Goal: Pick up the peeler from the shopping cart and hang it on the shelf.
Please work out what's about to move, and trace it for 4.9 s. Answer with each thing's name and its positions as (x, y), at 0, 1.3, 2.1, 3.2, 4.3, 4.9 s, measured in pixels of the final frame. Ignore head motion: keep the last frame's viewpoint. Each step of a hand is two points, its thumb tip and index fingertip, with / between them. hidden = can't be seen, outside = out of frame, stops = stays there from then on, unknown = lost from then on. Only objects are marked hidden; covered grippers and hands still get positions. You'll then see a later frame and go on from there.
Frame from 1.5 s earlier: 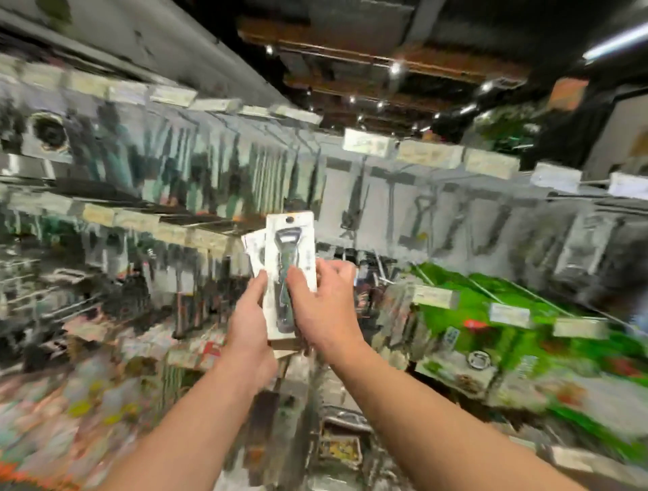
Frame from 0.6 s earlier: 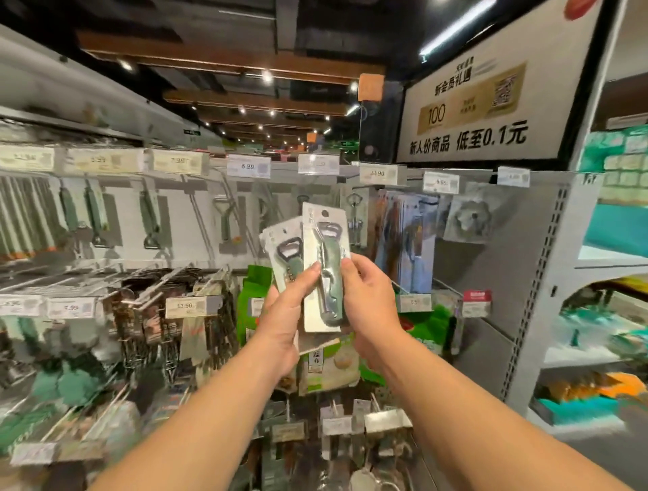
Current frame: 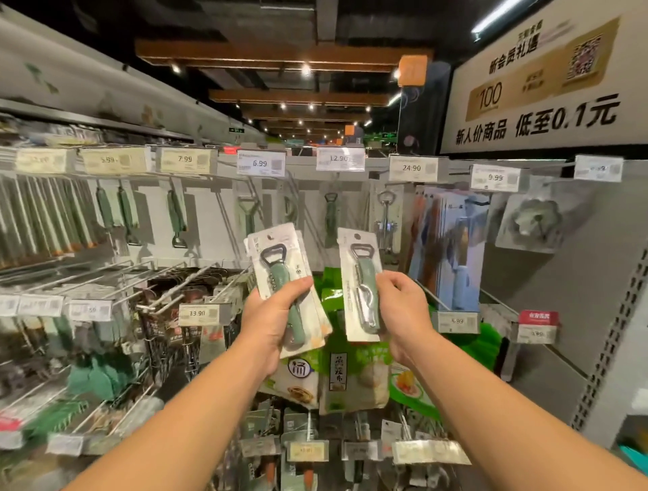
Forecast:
packaged green bottle opener: (361, 284) (337, 220) (326, 215) (319, 214) (319, 214) hidden
packaged green bottle opener: (283, 289) (279, 239) (279, 238) (284, 235) (336, 218) (327, 214)
left hand: (312, 285)/(300, 281) (300, 239)/(292, 239) (300, 241)/(294, 240) (290, 218)/(301, 237) (288, 237)/(282, 243) (289, 235)/(284, 243)
right hand: (377, 274)/(366, 275) (341, 238)/(348, 227) (338, 236)/(336, 221) (290, 258)/(295, 243) (341, 245)/(360, 225) (333, 236)/(345, 221)

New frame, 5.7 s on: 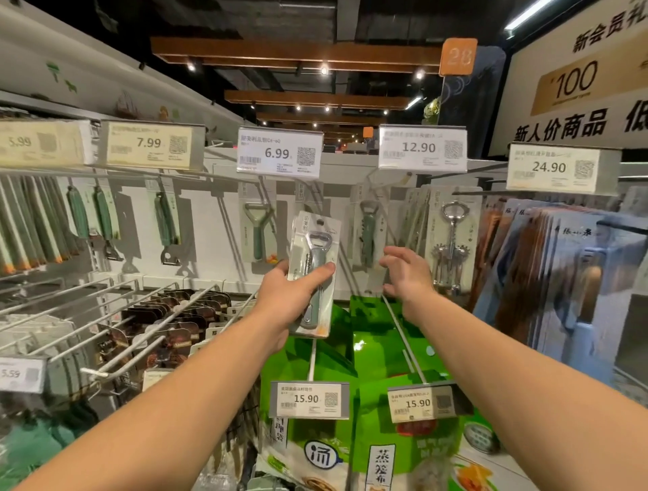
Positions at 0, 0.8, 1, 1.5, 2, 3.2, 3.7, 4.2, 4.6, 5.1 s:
packaged green bottle opener: (314, 274) (336, 271) (351, 264) (418, 250) (388, 244) (368, 238) (368, 238) (368, 238) hidden hidden
packaged green bottle opener: hidden (309, 289) (305, 288) (300, 298) (305, 290) (334, 256) (396, 254) (401, 252) (374, 236) (374, 237)
left hand: (336, 264)/(318, 260) (305, 260)/(337, 273) (316, 292)/(319, 284) (308, 303)/(310, 297) (312, 296)/(311, 290) (330, 266)/(327, 267) (292, 277)/(299, 281) (298, 302)/(287, 286) (313, 316)/(301, 291) (299, 310)/(284, 289)
right hand: (382, 261)/(381, 247) (328, 306)/(351, 255) (342, 308)/(365, 251) (394, 293)/(429, 244) (370, 286)/(399, 239) (331, 289)/(350, 254) (385, 296)/(417, 264) (383, 282)/(412, 252) (365, 275)/(382, 233) (377, 268)/(389, 249)

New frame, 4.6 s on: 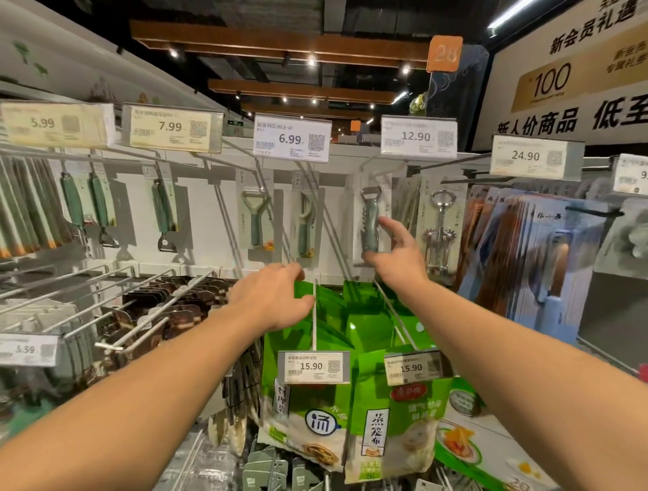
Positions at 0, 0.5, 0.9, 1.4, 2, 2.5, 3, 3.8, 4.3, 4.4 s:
left hand: (315, 294)/(303, 272) (303, 287)/(288, 269) (212, 339)/(184, 321) unknown
right hand: (363, 257)/(378, 218) (373, 250)/(384, 233) (247, 307)/(248, 289) unknown

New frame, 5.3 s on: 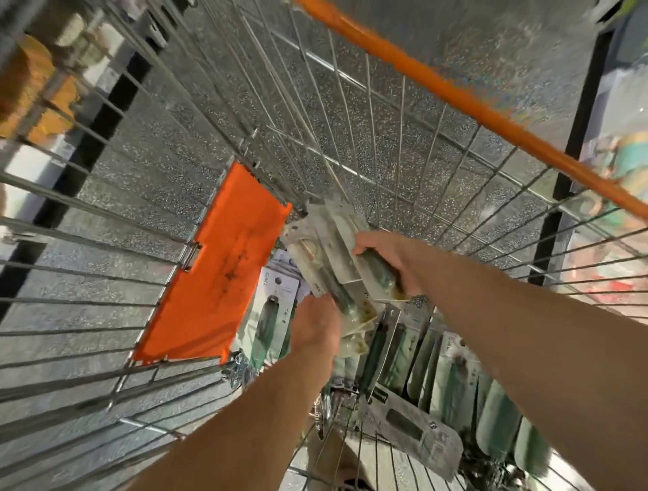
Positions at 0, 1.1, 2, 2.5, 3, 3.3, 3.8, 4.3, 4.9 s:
packaged green peeler: (367, 253) (393, 426) hidden hidden hidden hidden hidden hidden hidden
packaged green peeler: (326, 275) (335, 288) hidden hidden hidden hidden hidden hidden hidden
left hand: (315, 307)/(321, 303) (299, 307)/(312, 289) unknown
right hand: (350, 259)/(356, 266) (360, 373)/(340, 346) unknown

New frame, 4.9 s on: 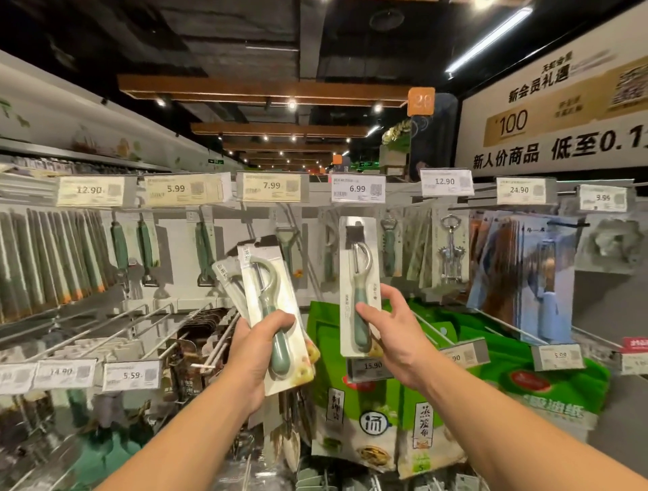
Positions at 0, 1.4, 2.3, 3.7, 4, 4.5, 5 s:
packaged green peeler: (359, 286) (352, 263) (336, 250) (330, 252) (330, 252) (330, 252) hidden
packaged green peeler: (273, 317) (273, 300) (297, 282) (352, 263) (366, 263) (349, 262) (335, 253)
left hand: (292, 323)/(278, 314) (290, 309)/(277, 298) (319, 287)/(297, 289) (284, 278)/(281, 287) stops
right hand: (355, 307)/(363, 290) (350, 287)/(360, 271) (342, 268)/(338, 259) (354, 305)/(363, 268) (362, 303)/(375, 267) (344, 296)/(358, 264) (335, 286)/(340, 255)

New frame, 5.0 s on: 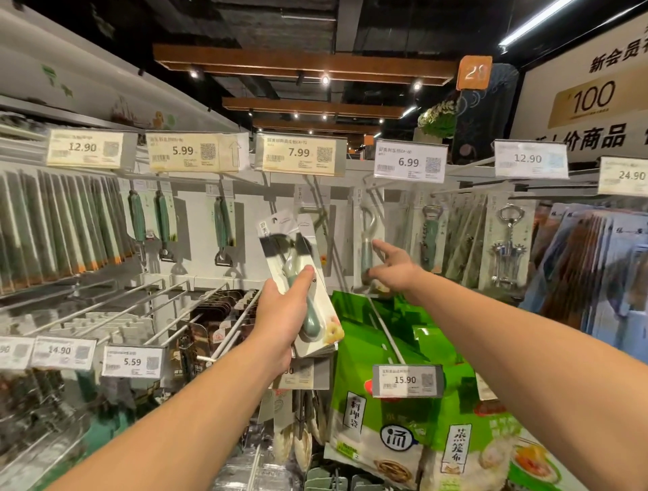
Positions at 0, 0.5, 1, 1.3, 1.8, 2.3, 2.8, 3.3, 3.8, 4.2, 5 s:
packaged green peeler: (301, 286) (293, 263) (295, 271) (324, 252) (414, 273) (398, 263) (373, 244) (373, 229) (373, 229) hidden hidden
packaged green peeler: hidden hidden hidden (294, 293) (282, 300) (289, 302) (299, 290) (309, 268) (342, 257) (398, 268) (370, 240)
left hand: (308, 266)/(302, 275) (321, 247)/(291, 255) (292, 244)/(303, 268) (293, 266)/(299, 277) (280, 296)/(281, 285) (290, 300)/(291, 291) (292, 296)/(298, 283) (310, 278)/(315, 269) (324, 275)/(335, 283) (307, 311)/(297, 292) (305, 311)/(298, 296)
right hand: (364, 279)/(371, 244) (301, 330)/(314, 257) (309, 306)/(310, 261) (330, 288)/(341, 257) (401, 308)/(424, 276) (388, 305)/(413, 272) (369, 287)/(383, 248) (346, 276)/(359, 244) (343, 304)/(359, 265) (394, 313)/(416, 276) (363, 288)/(379, 242)

